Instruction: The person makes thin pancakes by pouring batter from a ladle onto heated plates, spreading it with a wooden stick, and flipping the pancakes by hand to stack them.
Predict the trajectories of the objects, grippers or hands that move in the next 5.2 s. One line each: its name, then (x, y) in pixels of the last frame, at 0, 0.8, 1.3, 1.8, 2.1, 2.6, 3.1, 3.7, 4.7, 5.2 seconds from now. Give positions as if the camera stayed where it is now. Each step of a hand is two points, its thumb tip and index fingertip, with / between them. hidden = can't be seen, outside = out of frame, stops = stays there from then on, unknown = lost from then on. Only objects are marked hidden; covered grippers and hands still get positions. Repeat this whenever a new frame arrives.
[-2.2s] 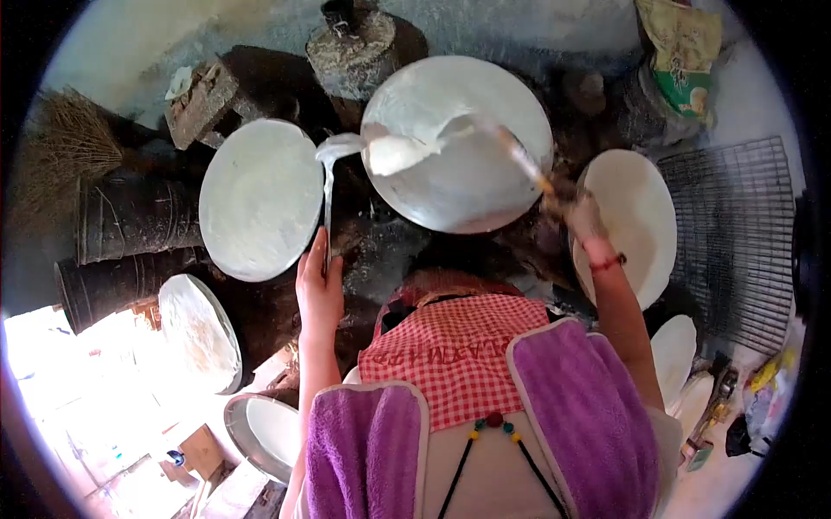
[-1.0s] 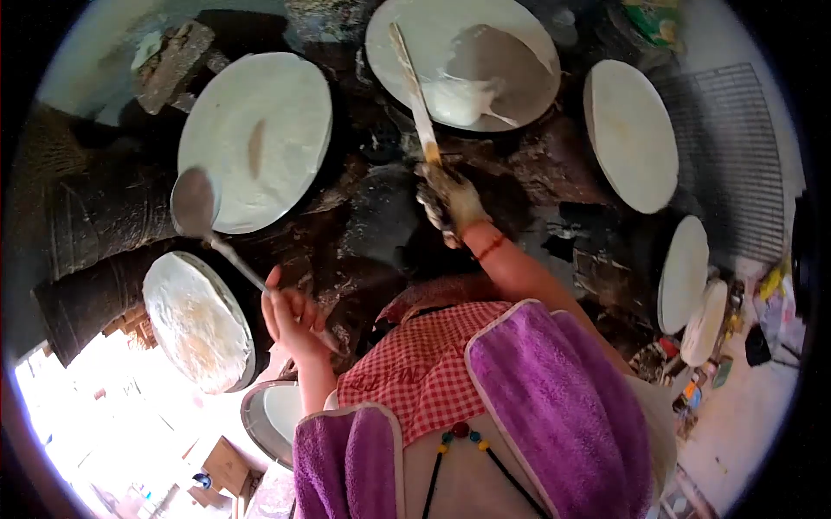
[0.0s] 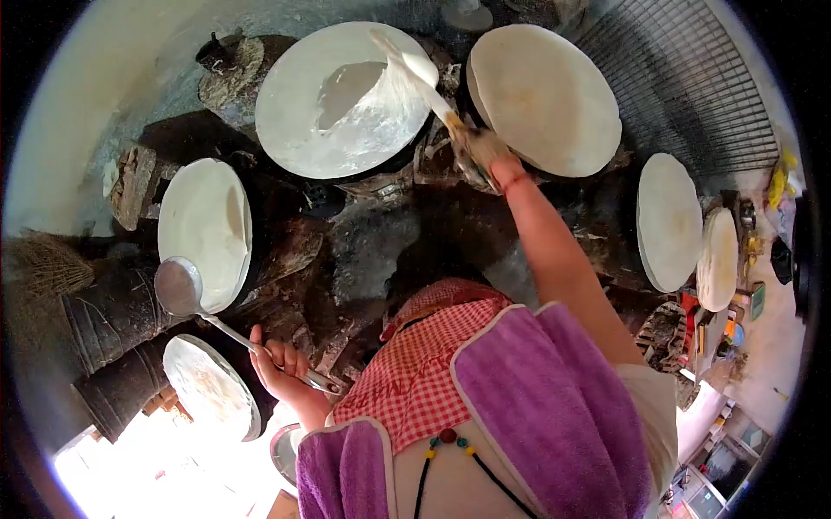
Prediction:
metal ladle: (214, 320) (192, 348) (214, 318) (313, 207) (313, 199) (266, 344) (276, 518) (313, 506) (319, 505) (316, 436)
flat wooden spreading stick: (422, 86) (421, 116) (370, 108) (419, 140) (363, 157) (388, 157) (196, 322) (145, 290) (133, 338) (391, 132)
thin pancake with two browned patches: (208, 387) (208, 387) (208, 387) (208, 387) (208, 387) (208, 387) (208, 387) (213, 388) (203, 404) (334, 291)
left hand: (250, 347)/(253, 326) (240, 363)/(233, 347) (253, 339)/(250, 322) (326, 220)/(337, 208) (309, 208)/(327, 187) (286, 374)/(290, 346) outside/(300, 512) outside/(322, 505) (333, 513)/(321, 499) (335, 458)/(335, 440)
right hand: (458, 134)/(464, 143) (419, 155)/(420, 146) (398, 133)/(398, 124) (445, 175)/(437, 170) (417, 191)/(411, 178) (416, 188)/(404, 169) (269, 349)/(263, 340) (182, 310)/(188, 306) (158, 352)/(157, 336) (404, 228)/(408, 201)

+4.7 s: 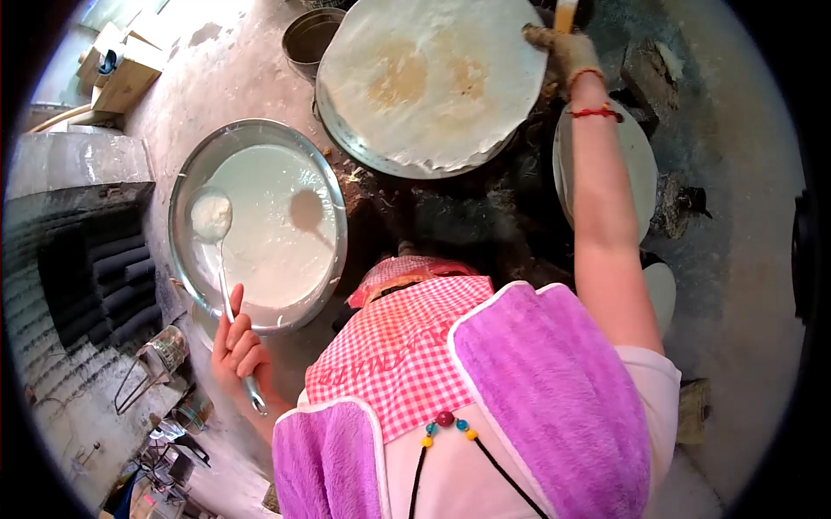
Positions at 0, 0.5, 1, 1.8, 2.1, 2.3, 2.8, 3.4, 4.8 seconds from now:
metal ladle: (223, 283) (387, 302) (467, 456) outside outside outside outside outside (643, 359)
flat wooden spreading stick: (566, 10) (646, 446) outside outside outside outside outside outside (582, 471)
thin pancake with two browned patches: (431, 75) (582, 379) outside stops
left hand: (220, 318)/(239, 288) (348, 328)/(374, 322) (442, 455)/(451, 459) outside outside outside outside outside (629, 369)/(622, 374)
right hand: (529, 33)/(539, 39) (600, 428)/(605, 422) outside outside outside outside outside outside (549, 458)/(545, 458)

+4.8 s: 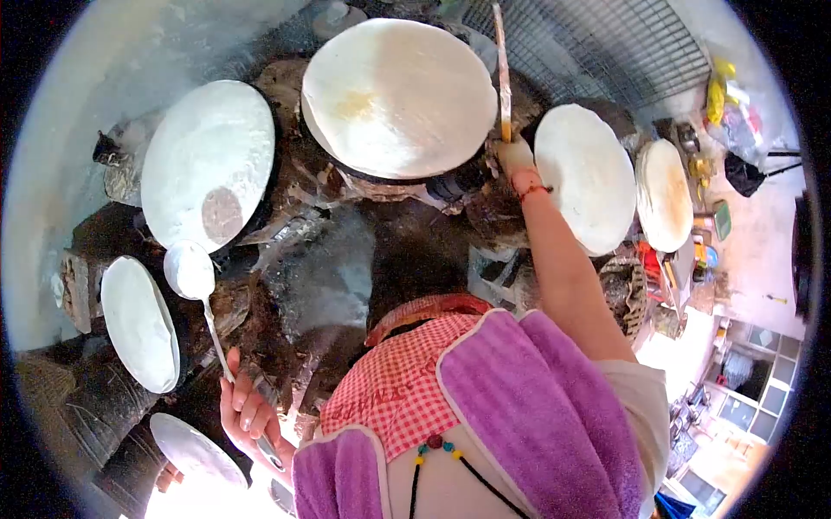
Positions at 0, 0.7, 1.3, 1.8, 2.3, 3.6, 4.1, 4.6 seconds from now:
metal ladle: (213, 331) (226, 296) (226, 328) (273, 320) (495, 282) (444, 296) (426, 308) (477, 290)
flat wooden spreading stick: (503, 73) (565, 64) (521, 16) (665, 80) hidden (528, 188) (637, 131) (670, 165)
thin pancake with a small yellow spot: (399, 99) (395, 100) (400, 94) (529, 100) (616, 194) (596, 189) (611, 156) (667, 154)
left hand: (221, 382)/(234, 351) (223, 350)/(243, 318) (233, 379)/(245, 343) (279, 368)/(296, 337) (480, 328)/(499, 298) (431, 332)/(457, 304) (418, 345)/(435, 316) (469, 331)/(488, 303)
right hand: (488, 144)/(496, 141) (513, 120)/(516, 118) (484, 61)/(499, 68) (641, 93)/(638, 96) (717, 195)/(721, 186) (585, 232)/(580, 215) (642, 167)/(649, 149) (723, 166)/(718, 163)

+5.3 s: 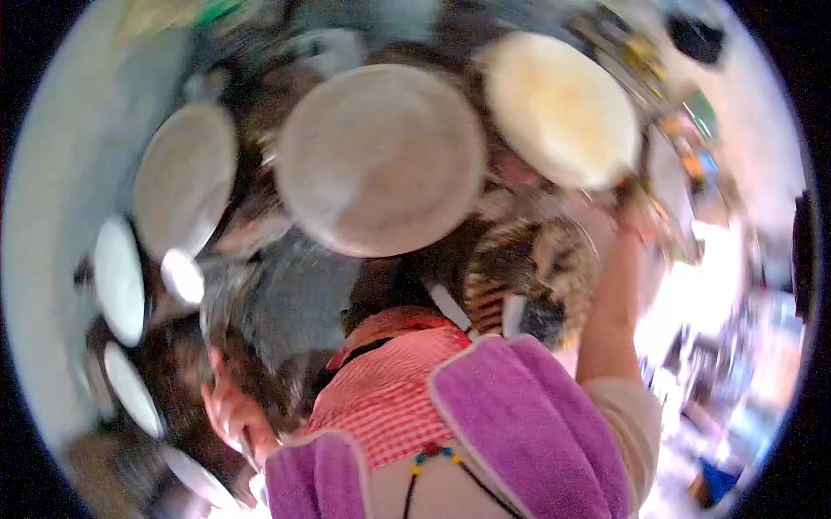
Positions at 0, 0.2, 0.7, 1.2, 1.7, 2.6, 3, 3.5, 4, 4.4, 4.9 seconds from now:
metal ladle: (208, 331) (209, 379) (319, 512) (344, 468) (321, 495) outside outside (207, 502) (188, 457) (218, 491) (296, 508)
flat wooden spreading stick: (606, 86) (626, 94) (270, 461) (303, 478) (304, 479) (298, 489) (235, 470) (167, 421) (179, 425) (180, 453) (189, 461)
left hand: (217, 372)/(234, 340) (225, 413)/(224, 390) (326, 509)/(318, 505) (351, 467)/(357, 462) (322, 492)/(320, 488) outside outside (215, 495)/(215, 494) (190, 456)/(191, 449) (220, 487)/(219, 483) (297, 506)/(294, 501)
right hand: (607, 192)/(607, 179) (552, 189)/(562, 174) (297, 449)/(282, 439) (304, 478)/(303, 466) (296, 466)/(293, 466) (269, 470)/(277, 466) (239, 456)/(236, 453) (185, 409)/(182, 408) (195, 418)/(192, 412) (193, 444)/(188, 440) (196, 447)/(191, 443)

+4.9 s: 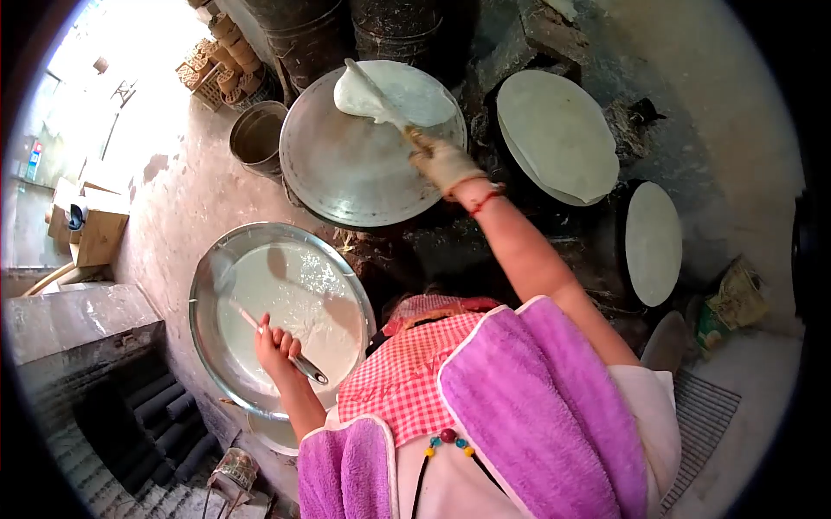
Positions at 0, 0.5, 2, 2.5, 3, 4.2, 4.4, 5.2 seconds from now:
metal ladle: (249, 318) (229, 375) (257, 401) (242, 375) (239, 321) (302, 265) (230, 365) (249, 379)
flat wooden spreading stick: (383, 101) (428, 113) (347, 141) (372, 137) (381, 104) (393, 185) (299, 193) (407, 204)
left hand: (259, 328)/(263, 314) (255, 375)/(252, 363) (284, 396)/(276, 382) (272, 374)/(266, 360) (271, 331)/(268, 318) (335, 338)/(324, 309) (270, 390)/(267, 367) (280, 401)/(277, 378)
right hand: (422, 158)/(422, 139) (436, 164)/(436, 144) (424, 154)/(402, 139) (451, 130)/(434, 115) (446, 130)/(431, 119) (402, 245)/(401, 239) (327, 246)/(325, 250) (461, 238)/(468, 236)

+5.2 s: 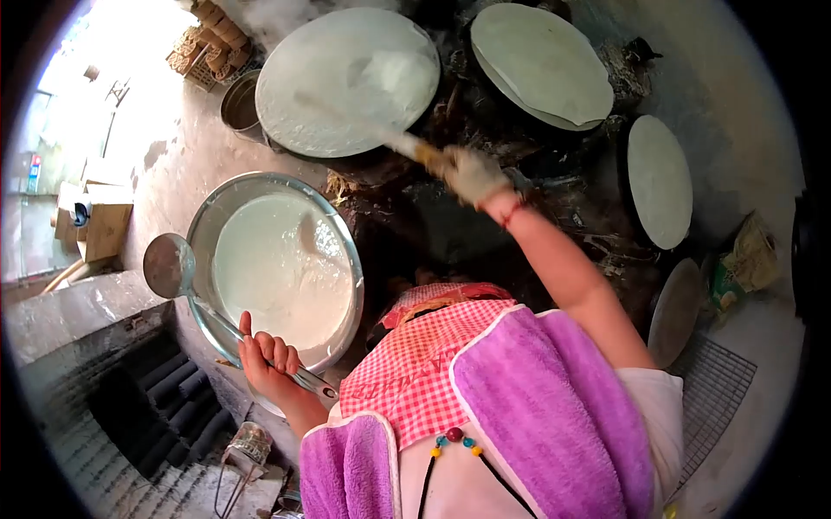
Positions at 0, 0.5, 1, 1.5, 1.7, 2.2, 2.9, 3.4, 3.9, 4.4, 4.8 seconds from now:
metal ladle: (214, 314) (255, 244) (293, 150) (364, 145) (375, 126) (258, 165) (670, 362) (626, 478) (665, 430) (700, 360) (712, 341)
flat wooden spreading stick: (377, 130) (396, 70) (419, 55) (429, 99) (375, 103) (373, 159) (645, 398) (579, 485) (614, 468) (631, 457) (633, 451)
left hand: (244, 337)/(244, 314) (290, 282)/(292, 254) (326, 185)/(329, 168) (374, 149)/(381, 145) (369, 131)/(386, 123) (249, 192)/(276, 174) (663, 355)/(653, 367) (628, 480)/(618, 476) (653, 439)/(651, 437) (695, 359)/(690, 357) (701, 347)/(698, 343)
right hand: (436, 159)/(447, 160) (445, 111)/(442, 103) (436, 113)/(432, 96) (449, 142)/(441, 135) (428, 155)/(417, 146) (438, 220)/(436, 196) (601, 412)/(604, 407) (556, 481)/(553, 481) (602, 456)/(598, 460) (609, 453)/(608, 456) (612, 448)/(608, 452)

